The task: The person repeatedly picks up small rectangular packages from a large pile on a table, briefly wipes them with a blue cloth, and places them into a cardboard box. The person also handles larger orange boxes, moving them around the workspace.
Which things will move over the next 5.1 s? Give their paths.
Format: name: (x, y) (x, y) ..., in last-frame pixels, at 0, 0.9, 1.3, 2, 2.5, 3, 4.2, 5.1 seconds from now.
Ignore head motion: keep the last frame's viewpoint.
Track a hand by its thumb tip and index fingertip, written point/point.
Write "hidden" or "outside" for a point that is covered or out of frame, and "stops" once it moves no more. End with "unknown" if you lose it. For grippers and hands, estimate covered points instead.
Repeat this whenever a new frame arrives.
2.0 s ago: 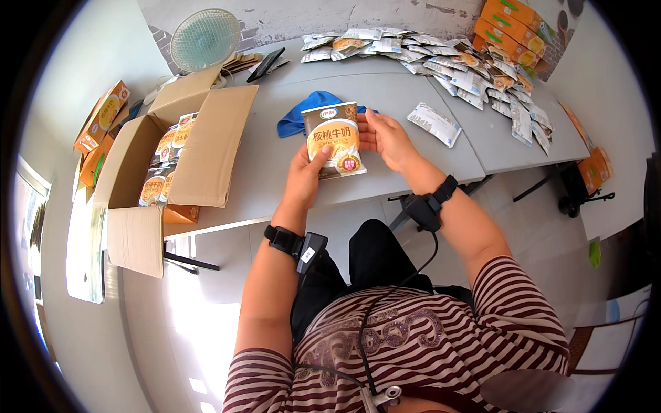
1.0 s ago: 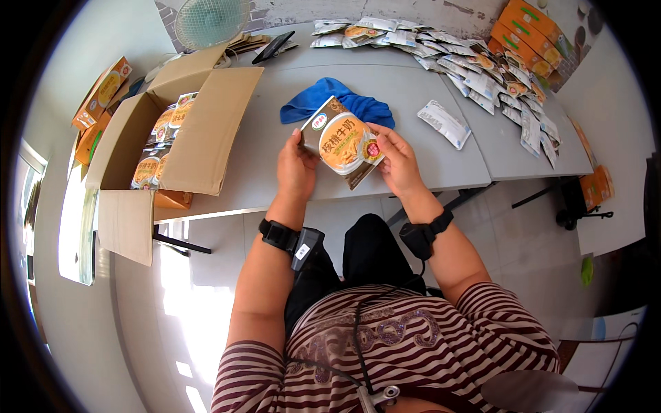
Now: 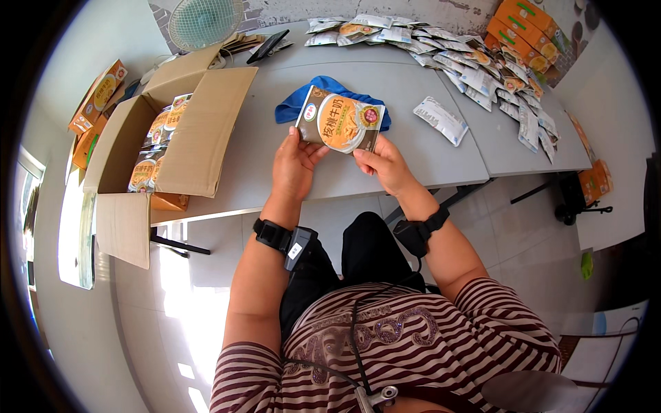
brown and orange walnut milk pouch: (340, 122) (341, 124) (341, 144) (346, 140) (155, 103) (127, 128) (173, 115) (157, 121)
left hand: (292, 127)/(313, 124) (293, 129)/(313, 125) (293, 127)/(323, 125) (299, 133)/(324, 132) (130, 124)/(143, 110) (114, 136)/(119, 133) (165, 126)/(164, 118) (218, 93)/(241, 81)
right hand: (359, 150)/(355, 145) (369, 144)/(358, 143) (378, 137)/(364, 133) (402, 121)/(376, 119) (394, 125)/(373, 120) (387, 126)/(370, 125) (381, 127)/(365, 128) (364, 133)/(350, 132)

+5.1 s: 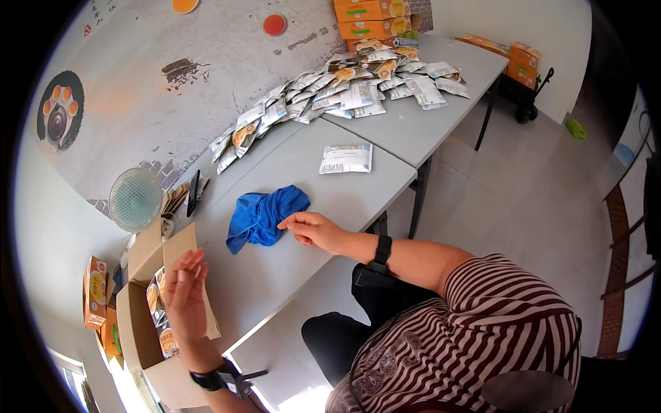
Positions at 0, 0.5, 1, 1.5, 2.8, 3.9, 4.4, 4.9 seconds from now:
brown and orange walnut milk pouch: (346, 159) (346, 159) (346, 158) (345, 158) (292, 226) (268, 239) (252, 244) (253, 256)
blue cloth: (265, 215) (265, 215) (265, 215) (265, 215) (265, 215) (265, 215) (270, 207) (257, 257)
left hand: (174, 271)/(183, 253) (259, 244)/(265, 234) (272, 246)/(275, 239) (275, 246)/(279, 240) (269, 245)/(283, 242) (257, 248)/(264, 235) (228, 256)/(246, 232) (231, 259)/(247, 235)
right hand: (290, 224)/(281, 230) (296, 216)/(287, 221) (367, 165)/(371, 172) (368, 169)/(374, 163) (303, 184)/(305, 191) (277, 228)/(276, 234) (272, 203)/(273, 190) (252, 278)/(238, 263)

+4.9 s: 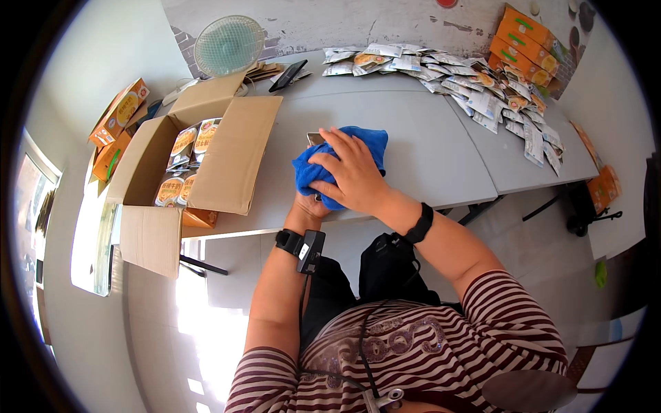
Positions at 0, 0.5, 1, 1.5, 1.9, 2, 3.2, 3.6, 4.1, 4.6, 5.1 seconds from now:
brown and orange walnut milk pouch: (322, 163) (340, 168) (314, 165) (331, 159) (319, 160) (323, 155) (306, 180) (306, 182) (299, 189) (304, 187) (310, 191)
blue cloth: (339, 165) (361, 127) (347, 170) (368, 163) (349, 164) (347, 167) (437, 126) (394, 103) (334, 159) (474, 171) (380, 168)
left hand: (304, 151)/(336, 140) (312, 146)/(356, 147) (303, 157)/(322, 149) (311, 149)/(335, 141) (301, 161)/(323, 152) (301, 165)/(321, 158) (273, 167)/(302, 157) (275, 169)/(306, 160) (264, 175)/(299, 163) (271, 173)/(306, 161) (286, 179)/(318, 169)
right hand: (319, 181)/(317, 158) (362, 118)/(368, 108) (324, 188)/(335, 149) (363, 163)/(374, 135) (329, 193)/(332, 153) (324, 194)/(318, 166) (423, 131)/(430, 116) (378, 112)/(384, 95) (331, 194)/(313, 171) (466, 186)/(466, 161) (372, 195)/(362, 167)

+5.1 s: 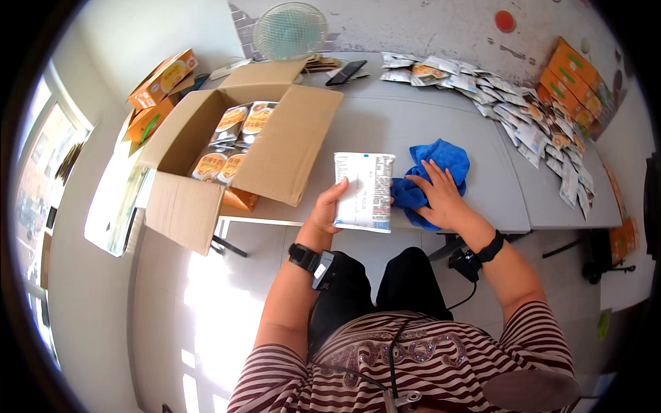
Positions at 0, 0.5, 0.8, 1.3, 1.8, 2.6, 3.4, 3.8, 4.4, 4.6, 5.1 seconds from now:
brown and orange walnut milk pouch: (364, 192) (335, 146) (213, 102) (224, 158) hidden hidden hidden hidden hidden hidden hidden
blue cloth: (431, 182) (414, 181) (412, 182) (414, 185) (412, 180) (352, 157) (333, 173) stops
heap of milk pouches: (506, 101) (506, 101) (506, 101) (506, 101) (506, 101) (506, 101) (506, 101) (502, 115) (492, 143) (491, 142) (490, 132)
left hand: (343, 175)/(373, 171) (337, 161)/(338, 129) (213, 124)/(211, 101) (224, 163)/(213, 153) (312, 137)/(322, 102) (342, 172)/(347, 153) (431, 74)/(422, 64) (468, 64)/(457, 58) (509, 91)/(498, 82) (504, 92)/(497, 86) (503, 91)/(492, 90)
right hand: (418, 206)/(413, 177) (409, 206)/(403, 178) (406, 203)/(401, 179) (408, 207)/(402, 181) (393, 209)/(391, 183) (434, 196)/(425, 177) (541, 85)/(536, 84) (542, 77)/(543, 86) (523, 103)/(530, 112) (519, 101)/(524, 105) (515, 102)/(515, 102)

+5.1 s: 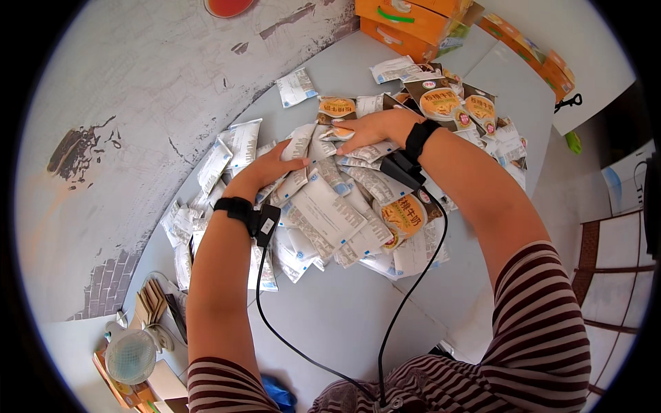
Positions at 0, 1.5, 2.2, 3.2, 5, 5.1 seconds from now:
heap of milk pouches: (336, 204) (289, 240) (266, 226) (285, 255) (320, 242) (320, 242)
brown and orange walnut milk pouch: hidden hidden hidden hidden (269, 377) outside
left hand: (312, 162)/(296, 143) (186, 223)/(176, 215) (193, 204)/(177, 203) (229, 279)/(210, 259) (236, 367)/(230, 344) (280, 407)/(286, 385)
right hand: (342, 155)/(339, 124) (263, 126)/(266, 109) (234, 120)/(253, 100) (248, 246)/(255, 220) outside/(273, 384) outside

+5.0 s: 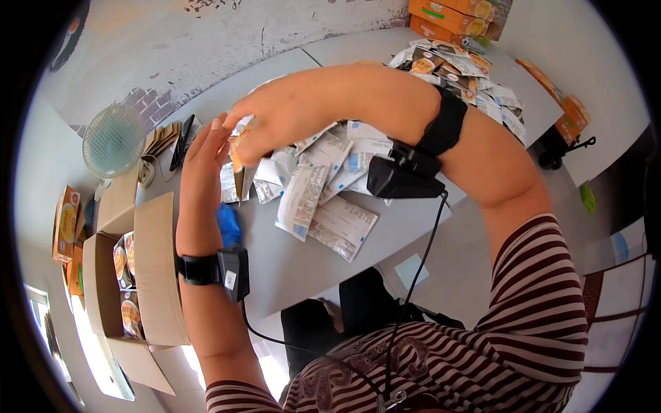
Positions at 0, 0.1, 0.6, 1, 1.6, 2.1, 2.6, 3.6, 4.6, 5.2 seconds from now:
brown and orange walnut milk pouch: (239, 145) (244, 247) (246, 279) (257, 280) (269, 277) (259, 275) (283, 296) (277, 294) (269, 290) (250, 294)
left hand: (214, 129)/(225, 122) (216, 196)/(244, 183) (219, 272)/(235, 251) (237, 274)/(242, 258) (249, 274)/(246, 269) (234, 276)/(236, 270) (250, 278)/(261, 272) (241, 278)/(257, 276) (260, 290)/(251, 267) (224, 279)/(228, 258)
right hand: (252, 169)/(240, 136) (273, 275)/(236, 220) (262, 301)/(254, 248) (271, 270)/(261, 269) (285, 257)/(283, 257) (282, 272)/(288, 273) (278, 272)/(290, 278) (273, 279)/(278, 272) (272, 267)/(282, 272) (254, 293)/(264, 277)

